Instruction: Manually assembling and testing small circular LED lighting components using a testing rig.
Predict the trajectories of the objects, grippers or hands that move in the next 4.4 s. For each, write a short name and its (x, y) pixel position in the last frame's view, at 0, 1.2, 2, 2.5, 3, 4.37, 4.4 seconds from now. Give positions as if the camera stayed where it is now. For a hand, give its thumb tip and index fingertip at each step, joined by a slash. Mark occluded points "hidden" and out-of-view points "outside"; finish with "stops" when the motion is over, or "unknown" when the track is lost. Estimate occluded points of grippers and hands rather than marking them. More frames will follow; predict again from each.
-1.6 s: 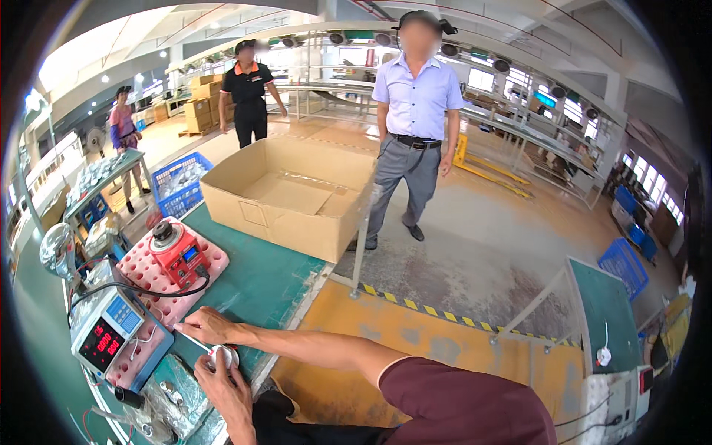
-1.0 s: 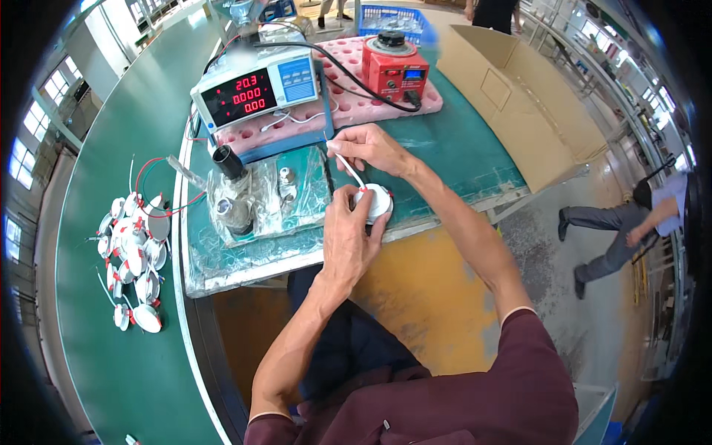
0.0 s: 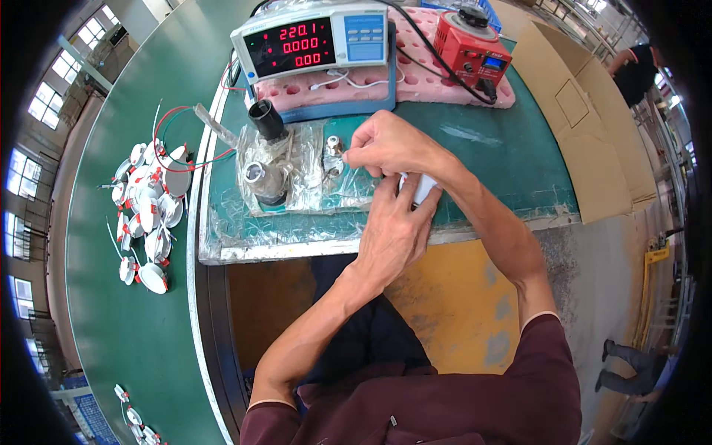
white round LED downlight with red clips: (421, 187) (412, 182) (417, 183) (417, 184) (416, 185) (130, 435) (130, 435)
left hand: (420, 215)/(439, 188) (418, 206)/(435, 182) (416, 205)/(436, 183) (417, 205)/(438, 181) (412, 213)/(435, 183) (161, 359)/(142, 357) (164, 341)/(140, 338)
right hand: (350, 160)/(366, 168) (350, 160)/(364, 164) (351, 160)/(365, 164) (352, 161)/(365, 165) (350, 162)/(364, 165) (371, 102)/(373, 119) (369, 103)/(371, 119)

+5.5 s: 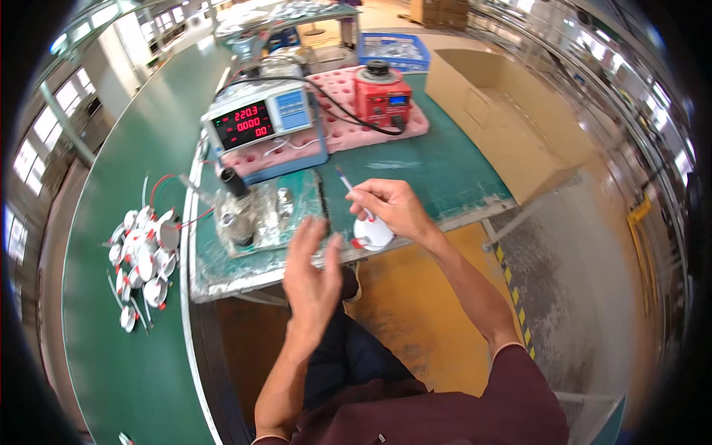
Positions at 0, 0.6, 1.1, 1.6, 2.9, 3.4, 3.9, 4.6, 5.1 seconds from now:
white round LED downlight with red clips: (373, 231) (359, 251) (389, 294) (393, 289) (366, 224) (361, 216) stops
left hand: (334, 240)/(318, 220) (318, 176)/(327, 186) (356, 246)/(365, 244) (339, 257)/(346, 233) (362, 245)/(368, 217) (357, 237)/(366, 209) (354, 233)/(363, 208) stops
right hand: (355, 196)/(349, 200) (355, 206)/(358, 217) (375, 253)/(370, 257) (358, 253)/(360, 263) (296, 206)/(308, 214) stops

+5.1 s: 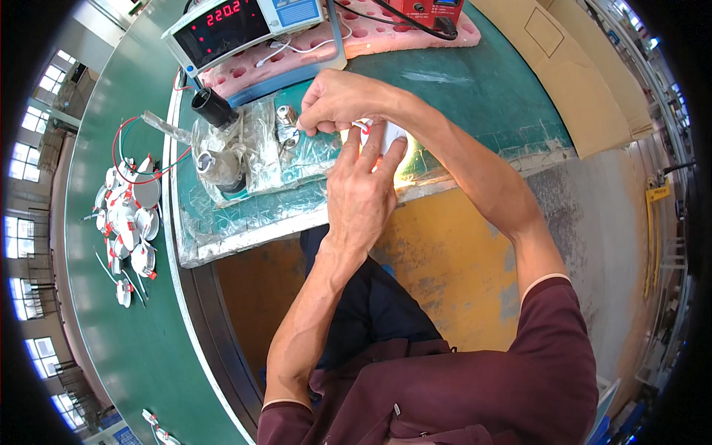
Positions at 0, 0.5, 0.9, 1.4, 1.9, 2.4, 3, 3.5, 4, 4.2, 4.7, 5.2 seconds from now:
white round LED downlight with red clips: (384, 144) (205, 276) hidden hidden hidden hidden hidden hidden hidden hidden hidden hidden
white round LED downlight with red clips: (125, 293) (125, 293) (125, 293) (125, 293) (125, 293) (125, 293) (160, 350) (147, 324) (150, 321) (254, 309) (438, 217) (433, 213)
bunch of white LED downlights: (130, 215) (130, 215) (130, 215) (130, 215) (146, 215) (128, 259) (137, 238) stops
left hand: (384, 164)/(400, 140) (241, 301)/(225, 287) (191, 419)/(180, 423) (83, 247)/(92, 242) (129, 166)/(130, 170) (93, 262)/(94, 258) (172, 371)/(172, 370) (165, 342)/(158, 332) (137, 332)/(133, 321) (233, 318)/(231, 295) (390, 187)/(376, 162) (374, 170)/(370, 158)
right hand: (305, 130)/(318, 133) (300, 86)/(310, 106) (317, 111)/(327, 123) (316, 318)/(303, 306) (284, 327)/(273, 309) (210, 300)/(204, 283) (231, 350)/(225, 334) (222, 335)/(217, 319) (255, 321)/(244, 305) (218, 342)/(184, 327) (440, 172)/(427, 167) (394, 158)/(385, 162)

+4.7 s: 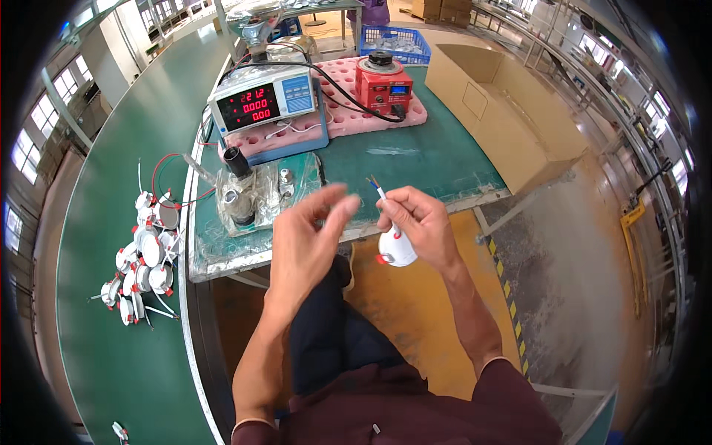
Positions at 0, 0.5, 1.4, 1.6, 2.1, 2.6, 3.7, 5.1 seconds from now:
white round LED downlight with red clips: (396, 247) (389, 243) (354, 225) (363, 221) (358, 210) (350, 204) stops
left hand: (356, 212)/(349, 201) (347, 205)/(345, 199) (356, 251)/(367, 226) (365, 245)/(376, 222) (361, 231)/(369, 202) (353, 227)/(366, 198) (358, 218)/(360, 207) (353, 221)/(361, 205)
right hand: (388, 204)/(381, 204) (359, 197)/(355, 202) (324, 173)/(320, 182) (320, 179)/(321, 189) (303, 187)/(315, 195) (304, 182)/(313, 189) stops

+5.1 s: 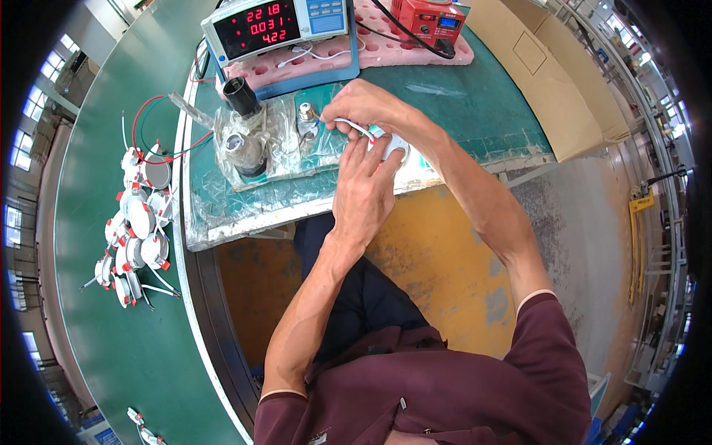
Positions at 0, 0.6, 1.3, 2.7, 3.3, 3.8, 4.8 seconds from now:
white round LED downlight with red clips: (389, 150) (255, 247) (157, 434) hidden hidden hidden hidden
white round LED downlight with red clips: (122, 290) (122, 290) (124, 291) (481, 314) (464, 380) (471, 382) (447, 351)
left hand: (387, 169)/(399, 151) (284, 254)/(268, 229) (133, 290)/(124, 282) (419, 268)/(425, 256) (502, 315)/(482, 322) (515, 323)/(498, 327) (455, 273)/(446, 282)
right hand: (325, 119)/(336, 128) (265, 164)/(264, 169) (285, 271)/(286, 273) (480, 265)/(457, 266) (478, 343)/(464, 344) (503, 354)/(489, 347) (455, 304)/(434, 307)

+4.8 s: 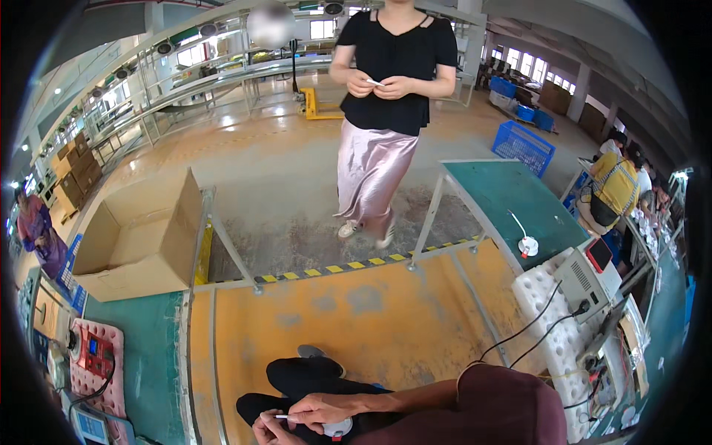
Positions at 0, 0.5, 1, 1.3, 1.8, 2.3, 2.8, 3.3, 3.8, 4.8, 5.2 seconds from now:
white round LED downlight with red clips: (337, 426) (346, 424) (344, 421) (344, 420) (342, 417) (343, 415) (340, 416) (338, 420) (381, 408) (364, 420) (291, 444)
left hand: (263, 415)/(276, 417) (272, 411)/(278, 407) (273, 407)/(288, 412) (273, 405)/(289, 412) (267, 395)/(283, 405) (269, 392)/(286, 402) (269, 397)/(283, 404) (264, 398)/(278, 405) (332, 358)/(340, 357) (316, 402)/(309, 396) (242, 437)/(230, 429)
right hand: (291, 418)/(298, 428) (301, 413)/(304, 425) (301, 413)/(305, 425) (302, 409)/(306, 422) (296, 401)/(302, 415) (297, 399)/(303, 413) (299, 404)/(304, 416) (291, 408)/(298, 419) (356, 375)/(347, 387) (327, 407)/(336, 417) (255, 434)/(278, 438)

